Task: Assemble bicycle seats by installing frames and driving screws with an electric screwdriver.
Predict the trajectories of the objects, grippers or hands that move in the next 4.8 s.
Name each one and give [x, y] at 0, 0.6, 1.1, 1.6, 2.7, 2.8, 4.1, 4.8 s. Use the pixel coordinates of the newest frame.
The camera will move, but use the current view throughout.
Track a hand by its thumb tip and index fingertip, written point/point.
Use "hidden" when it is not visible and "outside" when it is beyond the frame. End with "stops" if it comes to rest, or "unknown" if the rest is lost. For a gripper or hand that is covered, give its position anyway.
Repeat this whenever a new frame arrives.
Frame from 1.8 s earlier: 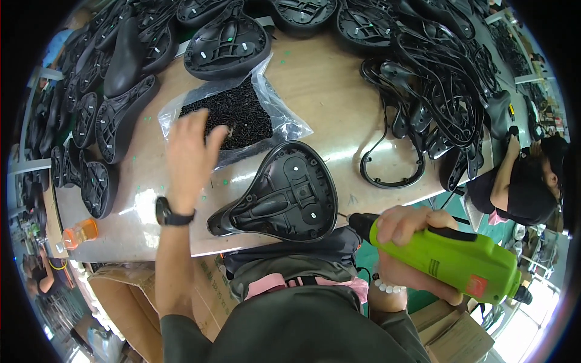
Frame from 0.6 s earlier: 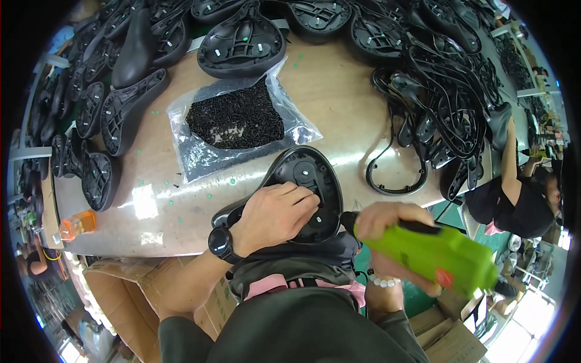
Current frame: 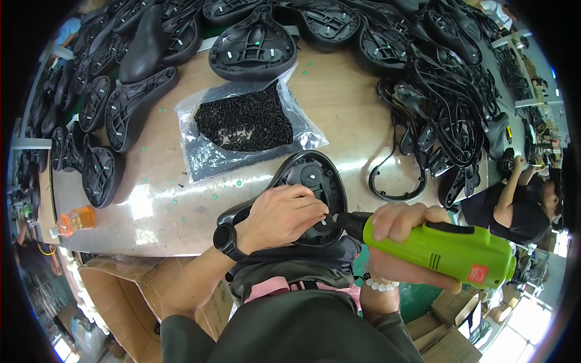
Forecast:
green electric screwdriver: [436, 248] [419, 186] [420, 199] [424, 229] [344, 266] [321, 242] [366, 300] [373, 307]
black bicycle seat: [295, 201] [291, 204] [289, 209] [274, 216] [248, 222] [249, 222] [235, 229] [236, 225]
left hand: [320, 220]/[325, 211] [322, 217]/[317, 208] [316, 210]/[309, 201] [221, 125]/[217, 121] [260, 205]/[248, 189] [264, 206]/[258, 193] [224, 134]/[214, 127] [292, 232]/[289, 223]
right hand: [453, 306]/[440, 215] [435, 249]/[393, 148] [435, 250]/[380, 154] [455, 290]/[404, 169] [349, 301]/[317, 219] [331, 300]/[294, 210] [384, 333]/[343, 247] outside/[362, 271]

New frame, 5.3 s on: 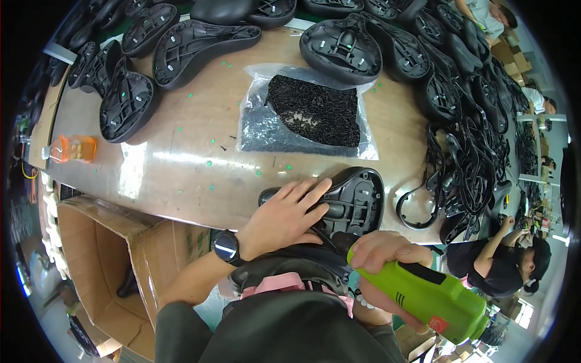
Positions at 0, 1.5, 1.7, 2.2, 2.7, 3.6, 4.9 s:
green electric screwdriver: [418, 290] [406, 273] [396, 279] [438, 302] [445, 271] [433, 286] [406, 261]
black bicycle seat: [332, 207] [329, 207] [329, 206] [330, 209] [353, 206] [347, 202] [337, 199]
left hand: [318, 241]/[326, 205] [315, 240]/[306, 225] [314, 239]/[303, 226] [314, 238]/[313, 215] [311, 229]/[303, 185] [321, 235]/[319, 222] [323, 236]/[319, 227]
right hand: [376, 303]/[403, 254] [414, 295]/[389, 248] [398, 305]/[365, 248] [438, 327]/[428, 280] [476, 267]/[459, 255] [431, 328]/[435, 268] [397, 269]/[400, 253]

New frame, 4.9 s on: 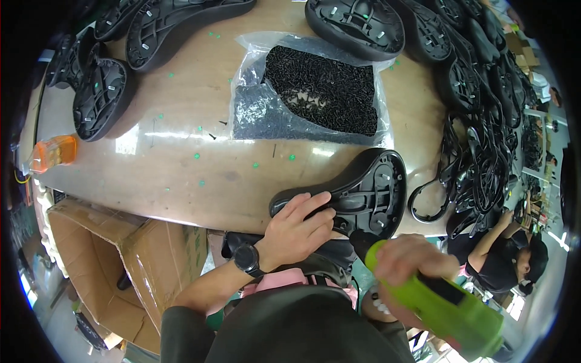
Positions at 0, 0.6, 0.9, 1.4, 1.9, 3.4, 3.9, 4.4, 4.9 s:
green electric screwdriver: [431, 298] [467, 311] [464, 306] [465, 307] [464, 295] [454, 279] [463, 276] [469, 279] [468, 329]
black bicycle seat: [350, 198] [380, 203] [383, 207] [366, 200] [330, 195] hidden [116, 338] hidden hidden
left hand: [331, 235]/[327, 226] [338, 237]/[320, 184] [339, 243]/[325, 191] [311, 238]/[295, 191] [243, 224]/[247, 214] [100, 267]/[83, 241] [289, 82]/[280, 73] [281, 82]/[275, 74] [357, 186]/[358, 189]
right hand: [419, 303]/[427, 289] [488, 310]/[477, 310] [485, 305]/[472, 302] [482, 303]/[466, 305] [482, 293]/[464, 293] [484, 274]/[464, 267] [480, 288]/[473, 240] [474, 297]/[473, 248] [449, 357]/[481, 307]

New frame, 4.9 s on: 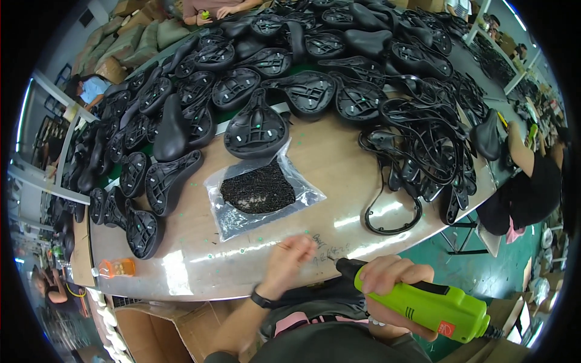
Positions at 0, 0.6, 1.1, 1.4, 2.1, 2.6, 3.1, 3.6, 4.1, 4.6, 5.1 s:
green electric screwdriver: [422, 302] [421, 293] [428, 264] [443, 261] [453, 255] [454, 242] [431, 222] [431, 226] [373, 225] [357, 213] [354, 215]
black bicycle seat with green sticker: [256, 129] [256, 129] [250, 130] [258, 132] [298, 239] [303, 243] [303, 243] [303, 243] [305, 244] [309, 243] [313, 250]
black plastic seat rim frame: hidden hidden hidden hidden hidden [417, 134] [307, 118] [296, 243] [302, 242] [302, 241] [309, 248]
left hand: [302, 237]/[308, 239] [317, 251]/[329, 256] [221, 141]/[219, 142] [232, 156]/[235, 153] [350, 246]/[348, 230] [382, 114]/[379, 111] [248, 134]/[240, 128] [306, 203]/[307, 194] [282, 276]/[267, 241] [288, 277]/[276, 244] [324, 234]/[326, 202]
right hand: [429, 342]/[411, 274] [434, 336]/[424, 260] [457, 291]/[417, 243] [468, 280]/[427, 244] [473, 265]/[444, 244] [475, 252]/[450, 231] [455, 220]/[427, 209] [456, 222]/[426, 213] [357, 236]/[363, 226] [344, 233]/[353, 222] [343, 233]/[353, 222]

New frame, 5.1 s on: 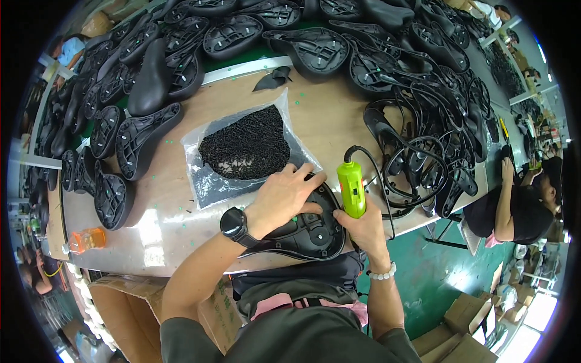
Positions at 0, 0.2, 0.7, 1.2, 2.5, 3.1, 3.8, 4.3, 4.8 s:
green electric screwdriver: [351, 192] [372, 191] [407, 171] [394, 156] [437, 261] [439, 273] [417, 240] [408, 239] [419, 252]
black bicycle seat with green sticker: [301, 227] [301, 226] [304, 230] [302, 230] [294, 224] [294, 224] [291, 226] stops
black plastic seat rim frame: [301, 227] [301, 225] [303, 228] [300, 228] [294, 224] [294, 224] [291, 226] stops
left hand: [317, 210]/[323, 174] [317, 211]/[321, 177] [318, 213]/[319, 181] [320, 214]/[319, 181] [275, 190]/[276, 188] [313, 230]/[326, 232] [307, 269]/[304, 260] [305, 268]/[305, 259] [232, 164]/[224, 157]
right hand: [338, 212]/[349, 200] [354, 206]/[360, 193] [434, 218]/[374, 141] [429, 190]/[363, 137] [454, 315]/[440, 222] [458, 323]/[453, 242] [436, 282]/[400, 209] [418, 281]/[378, 204] [437, 298]/[405, 212]

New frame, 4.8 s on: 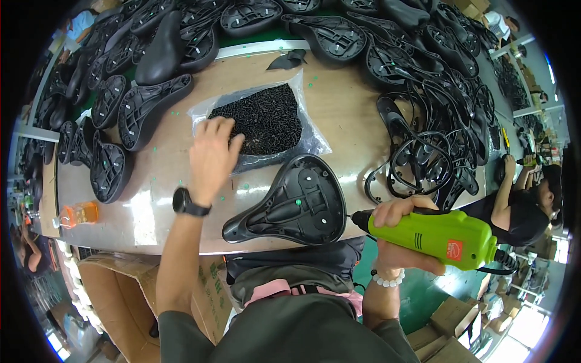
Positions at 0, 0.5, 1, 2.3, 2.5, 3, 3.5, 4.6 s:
green electric screwdriver: [428, 236] [418, 232] [414, 231] [365, 264] [353, 259] [278, 236] [270, 210] [360, 273]
black bicycle seat with green sticker: [295, 204] [295, 204] [294, 205] [290, 205] [297, 202] [299, 193] [289, 192] [309, 188]
black plastic seat rim frame: [295, 204] [295, 204] [294, 205] [291, 207] [298, 205] [299, 193] [289, 192] [309, 188]
left hand: [240, 139]/[233, 131] [234, 135]/[231, 133] [310, 221]/[306, 214] [259, 223]/[232, 209] [265, 208]/[239, 196] [274, 196]/[250, 191] [269, 195]/[250, 191] [266, 197]/[275, 187]
right hand: [443, 285]/[417, 195] [428, 282]/[400, 197] [426, 277]/[391, 201] [406, 330]/[351, 210] [398, 331]/[339, 205] [273, 254]/[264, 194] [280, 275]/[247, 180] [382, 339]/[347, 233]

